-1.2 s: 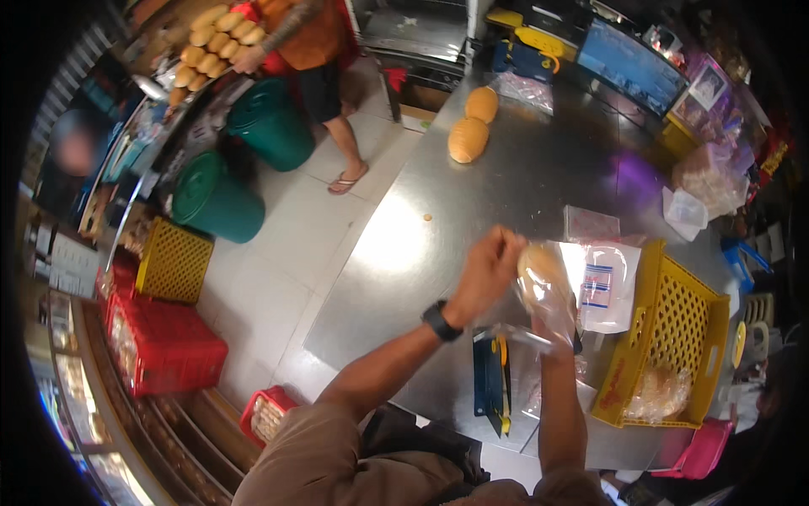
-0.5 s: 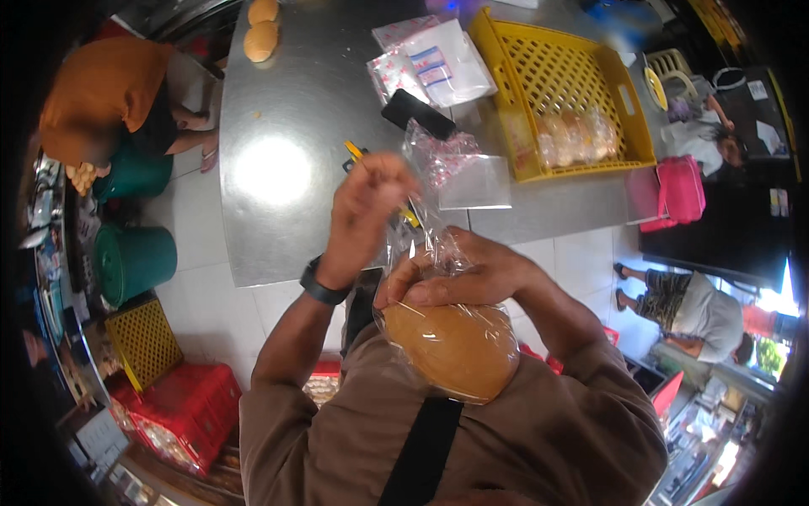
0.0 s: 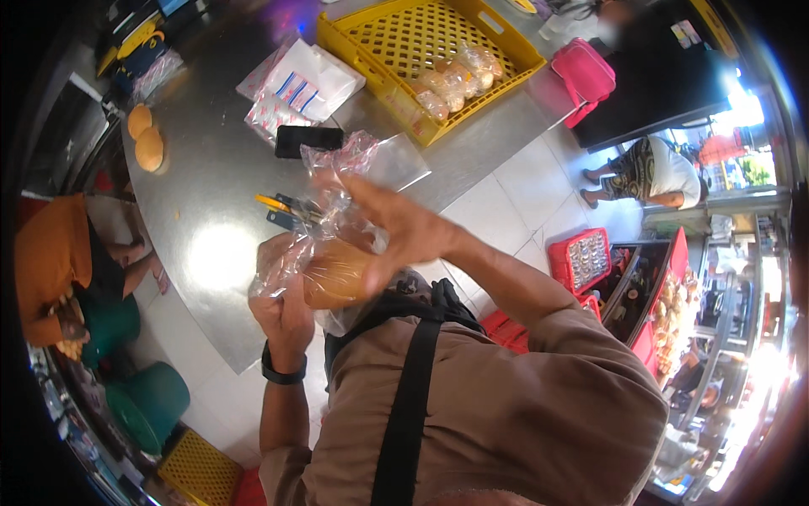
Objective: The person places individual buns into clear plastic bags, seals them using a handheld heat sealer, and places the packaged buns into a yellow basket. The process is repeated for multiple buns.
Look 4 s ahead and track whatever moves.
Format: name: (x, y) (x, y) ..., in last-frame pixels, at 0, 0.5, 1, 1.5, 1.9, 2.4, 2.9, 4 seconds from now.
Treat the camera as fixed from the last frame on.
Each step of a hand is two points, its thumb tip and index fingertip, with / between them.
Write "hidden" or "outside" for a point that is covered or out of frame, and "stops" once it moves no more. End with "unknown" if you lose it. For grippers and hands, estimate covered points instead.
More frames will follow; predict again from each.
bun in clear plastic bag: (334, 275) (331, 308) (301, 258) (321, 296) (336, 366) (344, 287) (337, 278) (339, 151)
left hand: (288, 264)/(299, 237) (309, 295)/(303, 277) (228, 252)/(254, 219) (265, 278)/(302, 261) (319, 286)/(365, 297) (345, 250)/(325, 240) (337, 245)/(329, 242) (340, 183)/(333, 167)
right hand: (339, 258)/(312, 202) (272, 305)/(263, 278) (348, 302)/(325, 236) (343, 313)/(309, 270) (344, 307)/(326, 305) (339, 223)/(346, 219) (341, 213)/(340, 206) (474, 307)/(476, 304)

